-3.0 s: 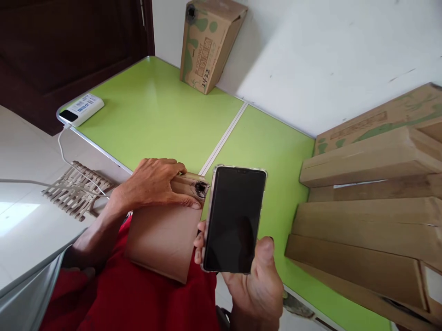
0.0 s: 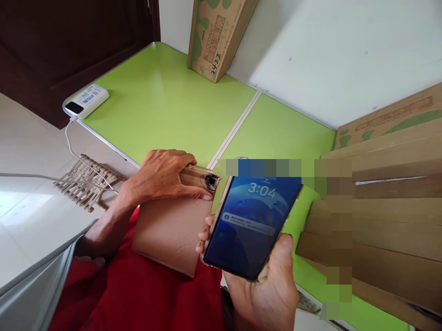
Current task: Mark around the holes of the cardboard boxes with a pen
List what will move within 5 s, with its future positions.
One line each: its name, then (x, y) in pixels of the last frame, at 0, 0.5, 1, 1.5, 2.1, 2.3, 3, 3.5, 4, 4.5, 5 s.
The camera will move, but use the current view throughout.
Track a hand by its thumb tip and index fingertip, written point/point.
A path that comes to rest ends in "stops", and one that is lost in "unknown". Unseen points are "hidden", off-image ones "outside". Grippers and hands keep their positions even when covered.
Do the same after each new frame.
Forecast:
smartphone in clear case: (251, 223) (292, 191) (230, 168) (225, 172) (231, 173) stops
plain brown cardboard box: (173, 225) (173, 219) (171, 217) (171, 218) (168, 207) (180, 199) (335, 209) (339, 192) outside outside outside
left hand: (205, 189)/(192, 169) (181, 183)/(188, 168) (166, 166)/(167, 147) (157, 181)/(161, 158) (148, 165)/(146, 141) (165, 162)/(158, 122) (341, 234)/(330, 127) (332, 194)/(315, 111) unknown
right hand: (289, 226)/(229, 211) (331, 197)/(277, 180) (240, 165)/(233, 173) (232, 173)/(227, 177) (242, 188)/(234, 183) (286, 216)/(255, 190) (298, 238)/(312, 222) (303, 255)/(303, 246) outside outside unknown

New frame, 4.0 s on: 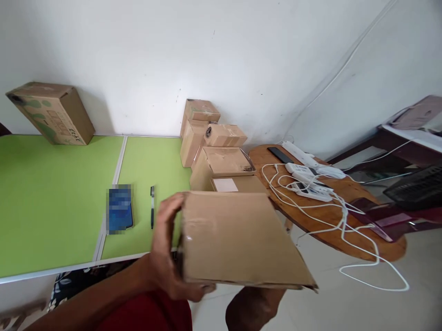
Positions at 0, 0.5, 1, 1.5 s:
plain brown cardboard box: (238, 241) (262, 226) (249, 229) hidden
right hand: (261, 281)/(260, 250) (271, 248)/(269, 237) unknown

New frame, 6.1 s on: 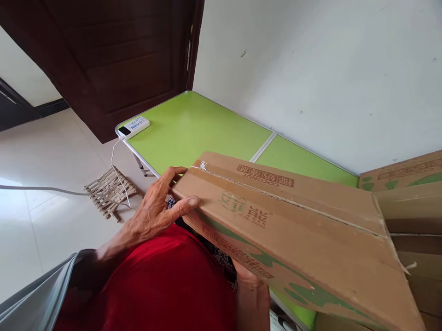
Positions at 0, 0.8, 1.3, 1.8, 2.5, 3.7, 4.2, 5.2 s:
smartphone in clear case: hidden (247, 187) (247, 187) (247, 187) (247, 187) (247, 187) (247, 187) (236, 182)
coconut-print cardboard box marked 2422: (290, 234) (214, 229) (202, 238) (212, 232) (208, 230) (212, 217) (211, 214) (211, 212)
left hand: (197, 193)/(190, 175) (184, 171)/(190, 175) (181, 161)/(195, 169) (194, 149)/(215, 163) (221, 191)/(221, 181) (222, 183)/(218, 177) (219, 184)/(217, 177) (215, 183)/(215, 176)

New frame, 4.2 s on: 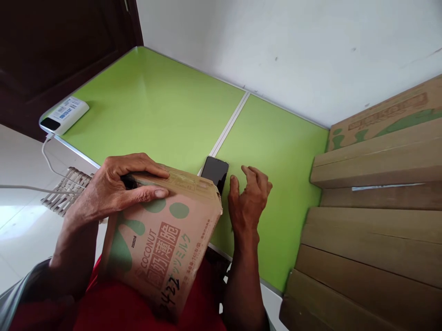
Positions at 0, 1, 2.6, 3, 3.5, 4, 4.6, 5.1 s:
smartphone in clear case: (214, 174) (200, 172) (220, 183) stops
coconut-print cardboard box marked 2422: (160, 241) (160, 237) (150, 242) (153, 247) (160, 252) (164, 255) (165, 260) (162, 258)
black and clear pen: (247, 201) (247, 201) (247, 201) (247, 201) (316, 223) (259, 289) (243, 288) (237, 284)
left hand: (169, 192)/(169, 180) (165, 191)/(166, 179) (153, 183)/(155, 178) (165, 190)/(161, 181) (174, 195)/(168, 185) (188, 201)/(180, 193) (187, 187)/(178, 199) (154, 161)/(181, 183)
right hand: (232, 178)/(235, 168) (211, 172)/(212, 177) unknown

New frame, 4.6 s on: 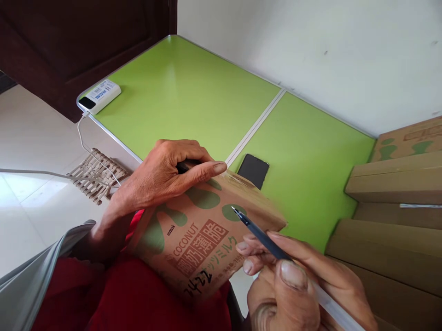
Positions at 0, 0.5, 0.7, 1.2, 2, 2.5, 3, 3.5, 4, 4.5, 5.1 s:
coconut-print cardboard box marked 2422: (200, 234) (202, 230) (203, 231) (201, 232) (201, 231) (201, 230) (202, 230) (202, 234) (200, 238) (193, 237) (192, 238)
black and clear pen: hidden hidden hidden hidden hidden hidden hidden (359, 272) (283, 205) (265, 223) (265, 223)
left hand: (233, 166)/(213, 181) (207, 133)/(223, 164) (213, 136)/(222, 167) (217, 145)/(222, 166) (218, 145)/(218, 166) (215, 146)/(216, 164) (215, 145)/(215, 163) (214, 145)/(214, 163) (214, 147)/(214, 166) (204, 150)/(206, 157) (197, 150)/(201, 156)
right hand: (271, 253)/(277, 235) (278, 253)/(285, 239) (268, 245)/(278, 232) (256, 241)/(264, 224) (252, 239)/(255, 226) (254, 239)/(261, 228) (255, 239)/(261, 226) (351, 241)/(338, 261) (260, 205)/(259, 215) (260, 206)/(260, 215) (260, 158)/(261, 161)

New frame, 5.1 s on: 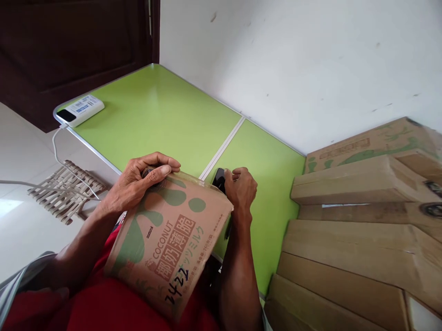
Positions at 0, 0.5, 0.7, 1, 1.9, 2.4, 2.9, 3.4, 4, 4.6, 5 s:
smartphone in clear case: (219, 180) (219, 180) (219, 180) (219, 180) (218, 181) (301, 244) (248, 251) (199, 258) (200, 256) (197, 252) (194, 253)
coconut-print cardboard box marked 2422: (169, 244) (168, 236) (168, 237) (169, 235) (165, 245) (164, 245) (147, 248) (145, 247) (146, 247) stops
right hand: (228, 171)/(229, 174) (224, 158)/(230, 159) (225, 156)/(231, 157) (240, 172)/(242, 174) (210, 191)/(213, 199) (294, 253)/(271, 233) unknown

